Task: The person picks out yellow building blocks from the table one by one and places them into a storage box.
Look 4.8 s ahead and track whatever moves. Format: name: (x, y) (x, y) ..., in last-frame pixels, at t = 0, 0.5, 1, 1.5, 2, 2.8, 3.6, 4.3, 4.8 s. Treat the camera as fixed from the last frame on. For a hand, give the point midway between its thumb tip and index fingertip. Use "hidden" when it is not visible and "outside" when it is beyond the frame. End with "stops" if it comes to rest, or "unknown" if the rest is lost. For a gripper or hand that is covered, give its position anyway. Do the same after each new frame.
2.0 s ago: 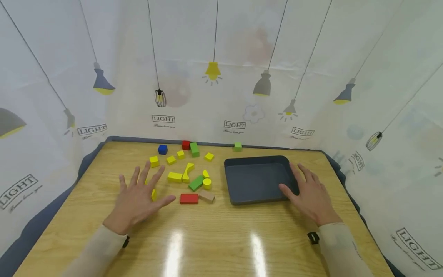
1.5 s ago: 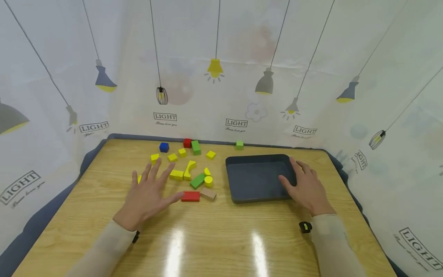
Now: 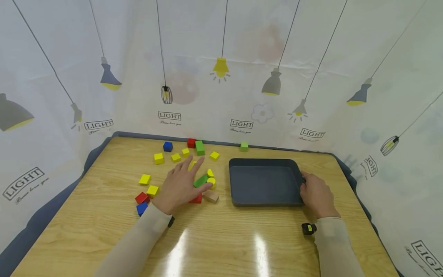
yellow arch block: (194, 170) (194, 170) (194, 170) (194, 170) (199, 169) (198, 168) (229, 174) (253, 186) (261, 185)
left hand: (209, 169) (207, 164) (201, 167) (202, 170) (204, 170) (208, 161) (238, 169) (260, 177) (264, 180)

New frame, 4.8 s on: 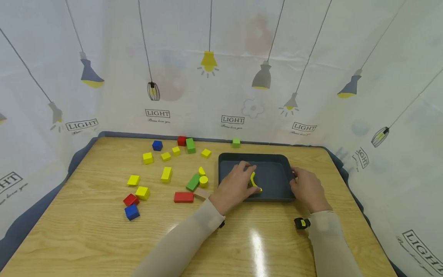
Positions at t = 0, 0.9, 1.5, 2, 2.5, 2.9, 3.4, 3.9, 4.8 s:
yellow cylinder block: (204, 182) (204, 182) (204, 182) (204, 182) (204, 181) (204, 180) (206, 175) (213, 172) (239, 177)
left hand: (257, 176) (225, 163) (206, 168) (210, 176) (210, 180) (210, 179) (211, 175) (218, 172) (243, 177)

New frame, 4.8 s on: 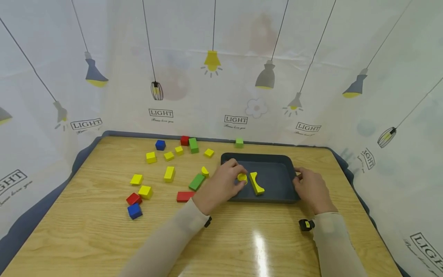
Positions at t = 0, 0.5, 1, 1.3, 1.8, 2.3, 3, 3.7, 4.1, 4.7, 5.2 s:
yellow cylinder block: (242, 177) (247, 189) (249, 192) stops
yellow semicircle block: (205, 172) (205, 172) (205, 172) (205, 172) (205, 172) (205, 172) (205, 172) (204, 170) (206, 168) (216, 169) (227, 177)
left hand: (246, 177) (250, 181) (244, 178) (240, 173) (224, 163) (214, 169) (210, 172) (210, 170) (212, 168) (222, 169) (231, 177)

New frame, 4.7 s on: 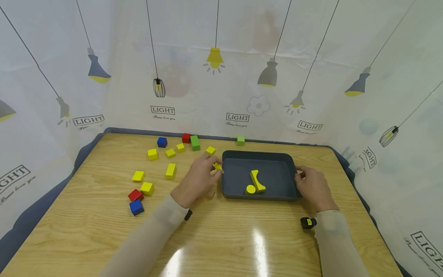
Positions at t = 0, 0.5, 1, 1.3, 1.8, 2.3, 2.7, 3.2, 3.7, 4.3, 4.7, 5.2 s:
yellow semicircle block: (218, 167) (229, 175) (236, 181) (239, 183) stops
left hand: (223, 167) (232, 174) (240, 181) (242, 182) (242, 182) (237, 178) (231, 176) (220, 174) (200, 173) (172, 176) (162, 180) (159, 185)

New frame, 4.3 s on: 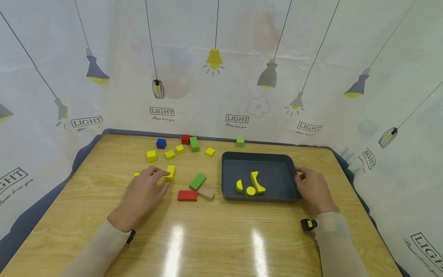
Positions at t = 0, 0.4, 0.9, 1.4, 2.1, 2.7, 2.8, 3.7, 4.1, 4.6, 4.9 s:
yellow square block: (147, 190) (147, 190) (147, 190) (146, 190) (154, 185) (166, 181) (168, 181) (199, 178) (213, 179) (226, 182) (230, 185)
left hand: (172, 178) (161, 181) (158, 187) (157, 189) (164, 184) (175, 181) (178, 181) (206, 177) (220, 178) (231, 181) (235, 184)

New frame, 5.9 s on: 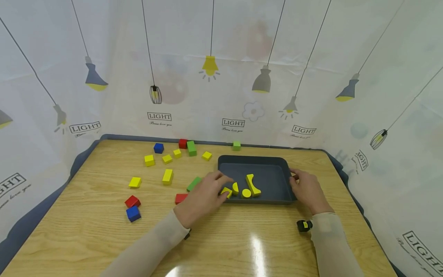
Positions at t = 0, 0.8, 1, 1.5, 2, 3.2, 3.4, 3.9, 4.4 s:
yellow rectangular block: (167, 176) (167, 176) (167, 176) (167, 176) (167, 177) (171, 178) (172, 178) (176, 177) (186, 174)
left hand: (231, 186) (205, 177) (194, 175) (176, 174) (174, 177) (178, 176) (178, 176) (182, 174) (192, 171)

